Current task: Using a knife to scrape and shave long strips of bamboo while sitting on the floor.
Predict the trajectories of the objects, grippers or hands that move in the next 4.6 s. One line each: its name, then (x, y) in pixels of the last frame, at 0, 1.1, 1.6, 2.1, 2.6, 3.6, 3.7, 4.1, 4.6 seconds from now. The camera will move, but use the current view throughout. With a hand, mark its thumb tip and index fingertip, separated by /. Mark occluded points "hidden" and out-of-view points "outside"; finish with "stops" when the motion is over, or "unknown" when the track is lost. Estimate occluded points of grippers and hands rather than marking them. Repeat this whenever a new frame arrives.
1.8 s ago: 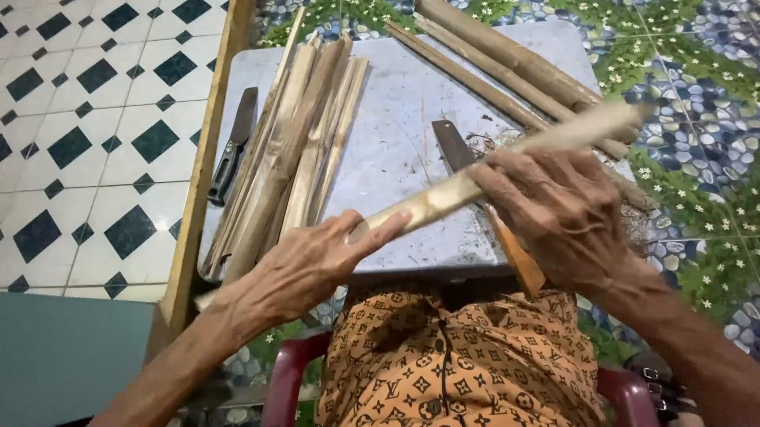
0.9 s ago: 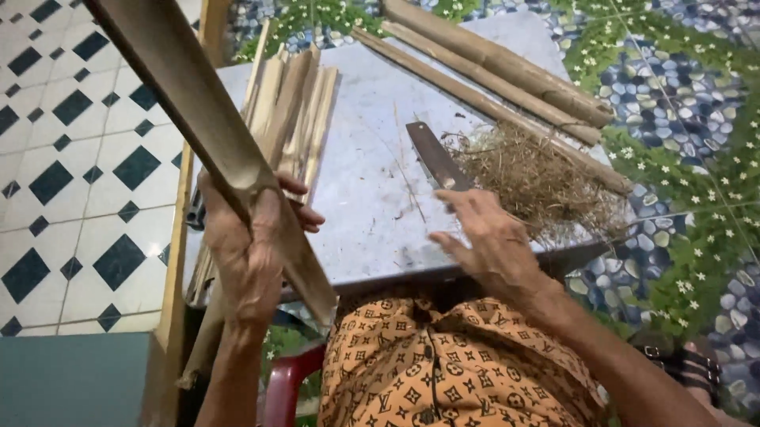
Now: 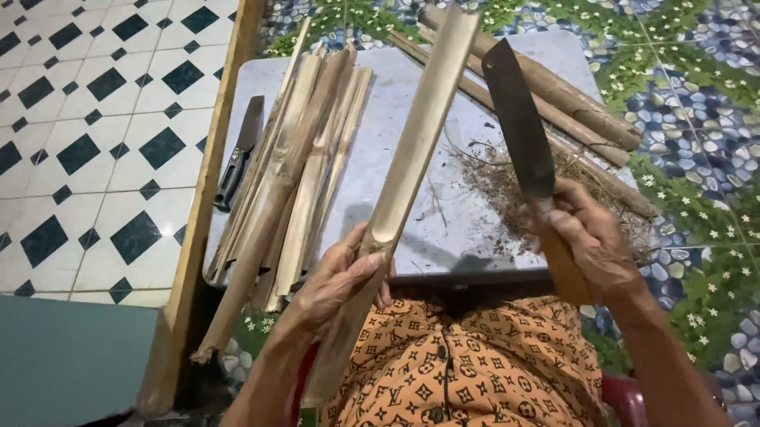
split half-round bamboo strip: (393, 211) (421, 212) (426, 233) (430, 251) (421, 259) (390, 289) (378, 314) (391, 269) (407, 260)
large knife with orange wooden handle: (541, 199) (504, 339) (517, 357) (512, 378) (514, 383) (513, 387) (531, 358) (510, 380) (516, 383)
left hand: (378, 257)/(389, 215) (389, 274)/(381, 252) (401, 292)/(391, 271) (404, 302)/(397, 280) (390, 307)/(386, 284) (372, 353)/(362, 311) (360, 375)/(352, 349) (369, 327)/(358, 289) (382, 326)/(370, 288)
right hand: (551, 218)/(537, 186) (482, 309)/(478, 291) (470, 298)/(459, 280) (455, 322)/(445, 321) (455, 323)/(435, 318) (450, 330)/(429, 322) (486, 290)/(467, 276) (451, 316)/(434, 311) (456, 322)/(437, 318)

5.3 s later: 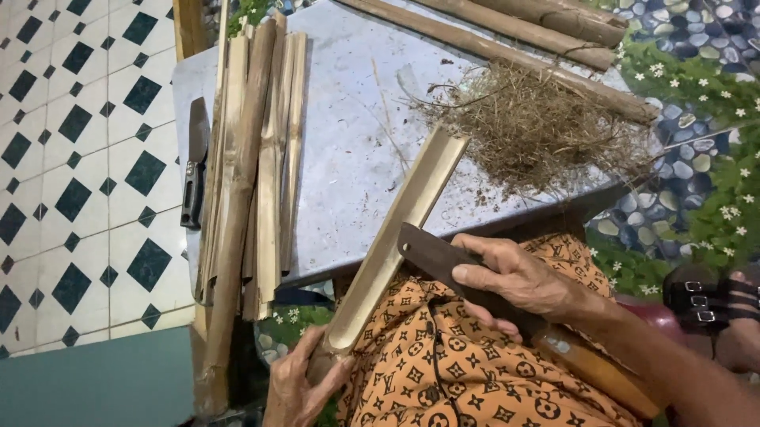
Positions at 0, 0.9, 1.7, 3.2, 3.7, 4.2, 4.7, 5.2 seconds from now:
split half-round bamboo strip: (368, 293) (370, 242) (370, 277) (386, 234) (385, 243) (381, 255) (384, 289) (398, 220)
large knife with orange wooden handle: (534, 327) (508, 331) (564, 273) (516, 341) (517, 346) (515, 350) (569, 261) (512, 332)
left hand: (350, 363)/(335, 328) (359, 311)/(344, 279) (351, 342)/(340, 308) (370, 311)/(354, 272) (373, 324)/(356, 286) (374, 327)/(361, 295) (371, 355)/(353, 326) (381, 277)/(363, 260)
right hand: (461, 273)/(444, 269) (434, 283)/(420, 278) (509, 203)/(476, 178) (439, 299)/(426, 301) (437, 303)/(424, 307) (438, 304)/(427, 306) (530, 186)/(514, 158) (438, 284)/(412, 274)

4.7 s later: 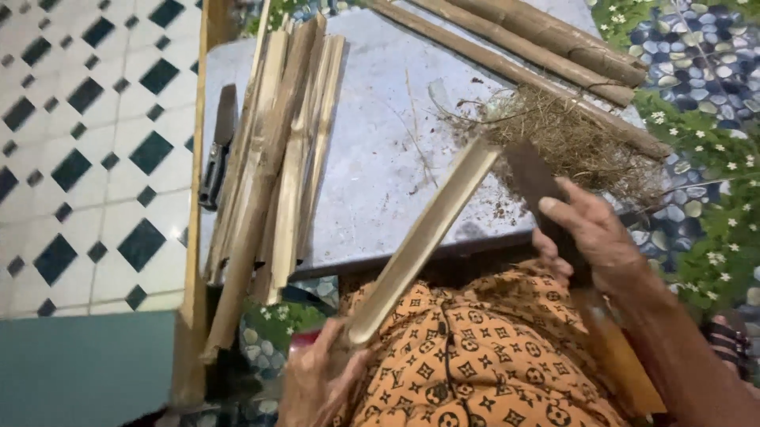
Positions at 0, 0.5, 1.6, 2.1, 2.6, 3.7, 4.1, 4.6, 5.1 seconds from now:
split half-round bamboo strip: (389, 288) (414, 221) (402, 221) (386, 256) (344, 268) (392, 242) stops
large knife with orange wooden handle: (579, 279) (520, 341) (521, 341) (546, 320) (596, 272) (534, 298) stops
left hand: (371, 352)/(356, 321) (391, 275)/(375, 257) (378, 290)/(364, 263) (362, 322)/(351, 289) (327, 345)/(323, 316) (397, 301)/(363, 249) (391, 299)/(365, 250) (387, 296)/(368, 250) (385, 300)/(369, 250)
right hand: (551, 202)/(535, 175) (452, 286)/(424, 275) (456, 280)/(436, 273) (488, 251)/(461, 235) (566, 191)/(538, 172) (485, 246)/(464, 230) stops

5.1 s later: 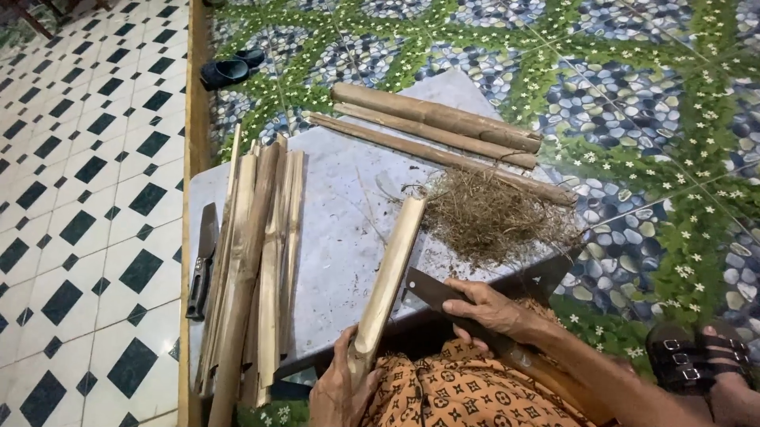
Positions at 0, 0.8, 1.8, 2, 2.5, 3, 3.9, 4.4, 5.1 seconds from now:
split half-round bamboo strip: (376, 313) (378, 315) (346, 311) (313, 320) (362, 320) (385, 327) (328, 336) (322, 353) (326, 336)
large knife with orange wooden handle: (503, 348) (497, 344) (502, 346) (499, 343) (501, 343) (497, 344) (504, 341) (470, 314) (475, 232)
left hand: (375, 375)/(352, 327) (377, 380)/(353, 329) (354, 372)/(324, 328) (315, 375)/(289, 336) (353, 370)/(338, 325) (365, 390)/(350, 344) (332, 404)/(325, 354) (316, 419)/(326, 369) (328, 394)/(322, 354)
right hand: (450, 303)/(433, 292) (450, 306)/(431, 291) (447, 306)/(432, 283) (449, 305)/(431, 291) (448, 303)/(430, 281) (445, 302)/(424, 276) (448, 295)/(438, 265) (396, 277)/(394, 279) (421, 203)/(421, 205)

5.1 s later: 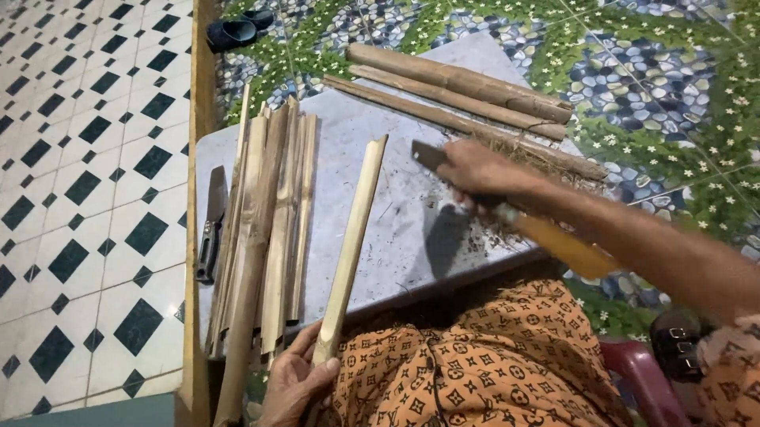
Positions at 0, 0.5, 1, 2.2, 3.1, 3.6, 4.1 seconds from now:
split half-round bamboo strip: (336, 306) (341, 300) (384, 301) (398, 332) (304, 235) (340, 221) (405, 223)
large knife with orange wooden handle: (496, 208) (520, 309) (515, 338) (546, 287) (549, 288) (552, 299) (543, 299)
left hand: (338, 363)/(331, 324) (345, 369)/(327, 321) (367, 377)/(351, 323) (354, 391)/(354, 342) (305, 249)/(374, 212) (284, 209)/(379, 206) (369, 185)/(389, 161)
right hand: (441, 174)/(441, 176) (456, 259)/(440, 255) (449, 281)/(418, 266) (487, 266)/(466, 241) (494, 297)/(484, 268) (502, 316)/(481, 276) (490, 304)/(487, 291)

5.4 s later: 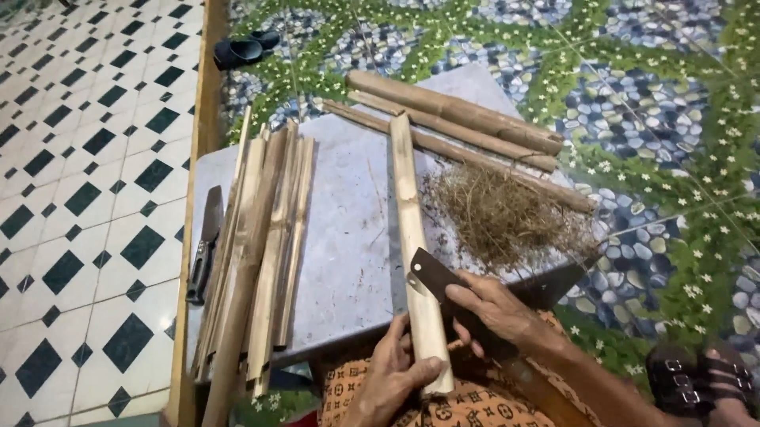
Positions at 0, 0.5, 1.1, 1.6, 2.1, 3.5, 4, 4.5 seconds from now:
split half-round bamboo strip: (412, 243) (388, 252) (390, 278) (389, 282) (381, 287) (398, 261) stops
large knife with orange wooden handle: (503, 346) (513, 349) (511, 351) (505, 356) (504, 354) (510, 317) (495, 338) (493, 352)
left hand: (437, 360)/(422, 305) (391, 363)/(380, 315) (375, 425)/(374, 371) (374, 423)/(375, 377) (371, 426)/(368, 369) (367, 391)/(365, 341) (371, 390)/(366, 338) (371, 385)/(367, 335)
right hand: (451, 291)/(434, 286) (460, 298)/(443, 283) (459, 295)/(449, 299) (452, 299)/(438, 296) (450, 300)/(440, 304) (454, 264)/(443, 264) (446, 296)/(438, 283) (441, 298)/(421, 305)

